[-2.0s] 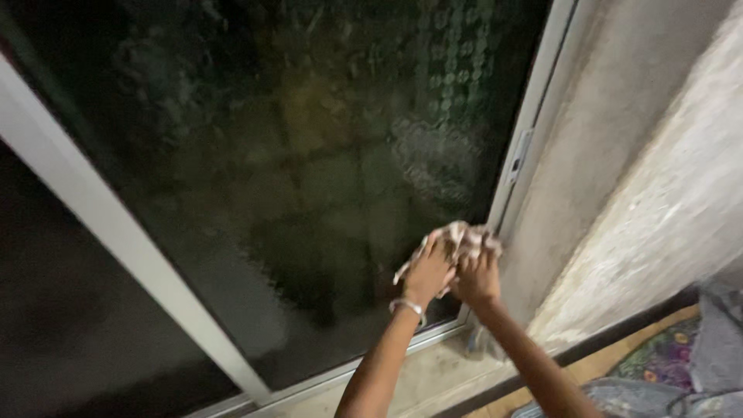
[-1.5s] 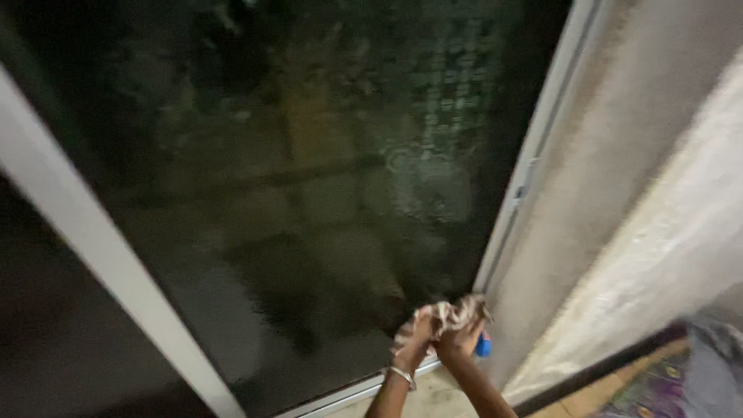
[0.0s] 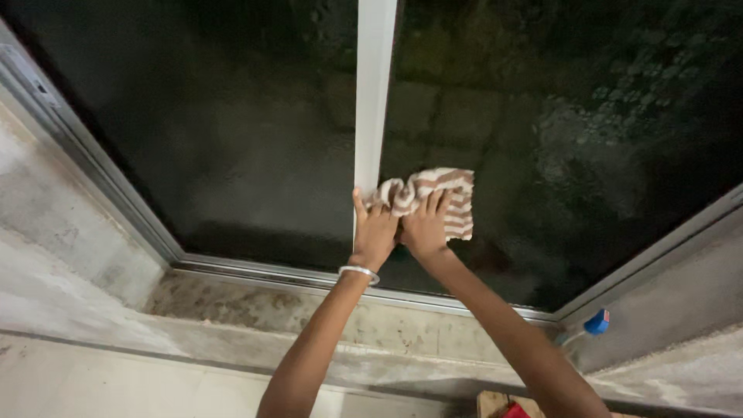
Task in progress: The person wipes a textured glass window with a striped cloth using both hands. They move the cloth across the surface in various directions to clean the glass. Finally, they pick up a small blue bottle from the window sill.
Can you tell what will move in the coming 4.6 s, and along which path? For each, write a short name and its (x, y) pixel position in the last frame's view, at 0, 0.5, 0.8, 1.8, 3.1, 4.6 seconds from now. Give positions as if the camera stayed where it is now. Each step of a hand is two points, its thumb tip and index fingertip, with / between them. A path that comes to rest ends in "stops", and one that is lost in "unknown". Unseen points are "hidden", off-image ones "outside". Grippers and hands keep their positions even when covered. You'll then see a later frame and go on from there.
brown and white striped cloth: (427, 200) (393, 251) (375, 275) (372, 286) (412, 218) outside
left hand: (392, 233)/(399, 198) (366, 267)/(369, 250) (359, 286)/(356, 274) (365, 312)/(359, 292) (404, 235)/(394, 227) outside
right hand: (399, 230)/(410, 196) (377, 271)/(383, 253) (365, 291)/(368, 279) (382, 310)/(388, 295) (412, 240)/(426, 224) outside

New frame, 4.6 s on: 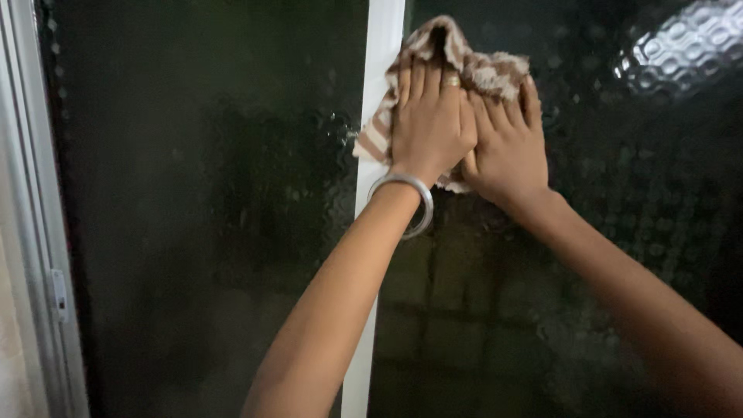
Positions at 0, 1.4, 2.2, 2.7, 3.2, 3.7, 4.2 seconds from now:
brown and white striped cloth: (447, 99) outside (647, 91) (601, 271) (531, 233) (489, 41) outside
left hand: (462, 97)/(447, 62) outside (693, 93)/(676, 50) (637, 295)/(613, 271) (557, 247)/(541, 230) (504, 27)/(492, 6) outside
right hand: (463, 135)/(472, 92) (677, 33)/outside (646, 128)/(688, 80) (585, 311)/(633, 290) (532, 273)/(580, 248) (500, 69)/(554, 13) unknown

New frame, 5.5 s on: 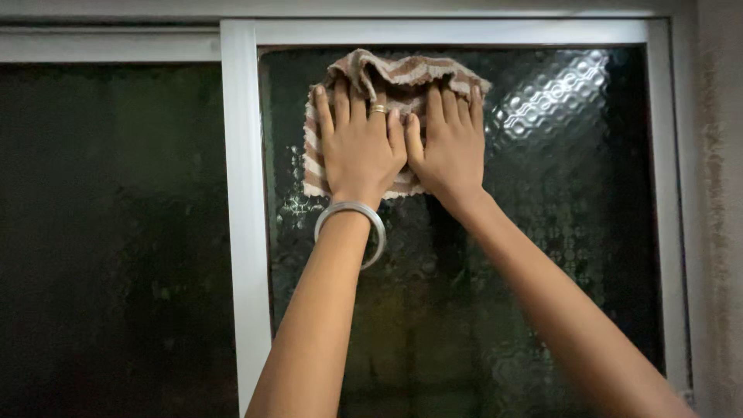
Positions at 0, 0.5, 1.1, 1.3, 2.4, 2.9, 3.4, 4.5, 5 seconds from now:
brown and white striped cloth: (395, 120) (405, 162) (409, 194) (409, 201) (399, 212) (401, 218) (411, 220) (417, 205) (420, 210)
left hand: (395, 112)/(373, 83) (407, 156)/(389, 130) (416, 183)/(401, 153) (415, 190)/(403, 164) (407, 201)/(383, 171) (413, 206)/(390, 174) (421, 211)/(402, 181) (425, 210)/(405, 178) (426, 214)/(408, 182)
right hand: (412, 117)/(434, 88) (422, 156)/(442, 128) (429, 189)/(439, 157) (429, 194)/(439, 162) (420, 202)/(411, 169) (428, 209)/(424, 187) (434, 212)/(434, 193) (437, 203)/(437, 173) (444, 208)/(445, 179)

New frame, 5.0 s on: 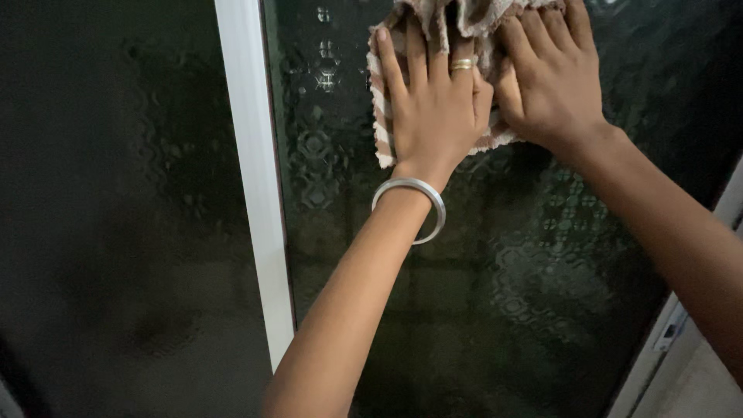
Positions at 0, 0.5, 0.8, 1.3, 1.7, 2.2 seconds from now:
brown and white striped cloth: (470, 67) (479, 70) (481, 79) (476, 86) (490, 84) (489, 89)
left hand: (477, 73)/(458, 26) (480, 80)/(464, 45) (482, 81)/(469, 37) (481, 84)/(473, 39) (485, 78)/(465, 41) (485, 94)/(464, 58)
right hand: (502, 65)/(510, 21) (514, 74)/(522, 31) (517, 78)/(527, 37) (506, 94)/(517, 47) (514, 74)/(558, 28) (516, 89)/(558, 43)

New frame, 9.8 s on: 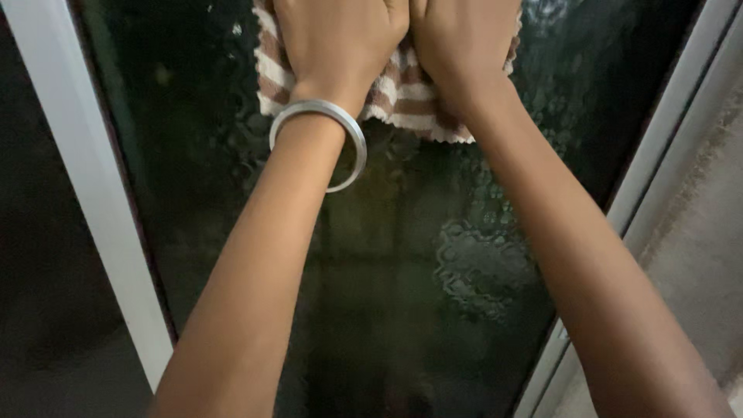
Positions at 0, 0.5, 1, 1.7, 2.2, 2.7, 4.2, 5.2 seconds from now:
brown and white striped cloth: hidden (393, 23) (391, 17) (392, 22) (393, 27) (391, 44) (396, 75) (389, 145)

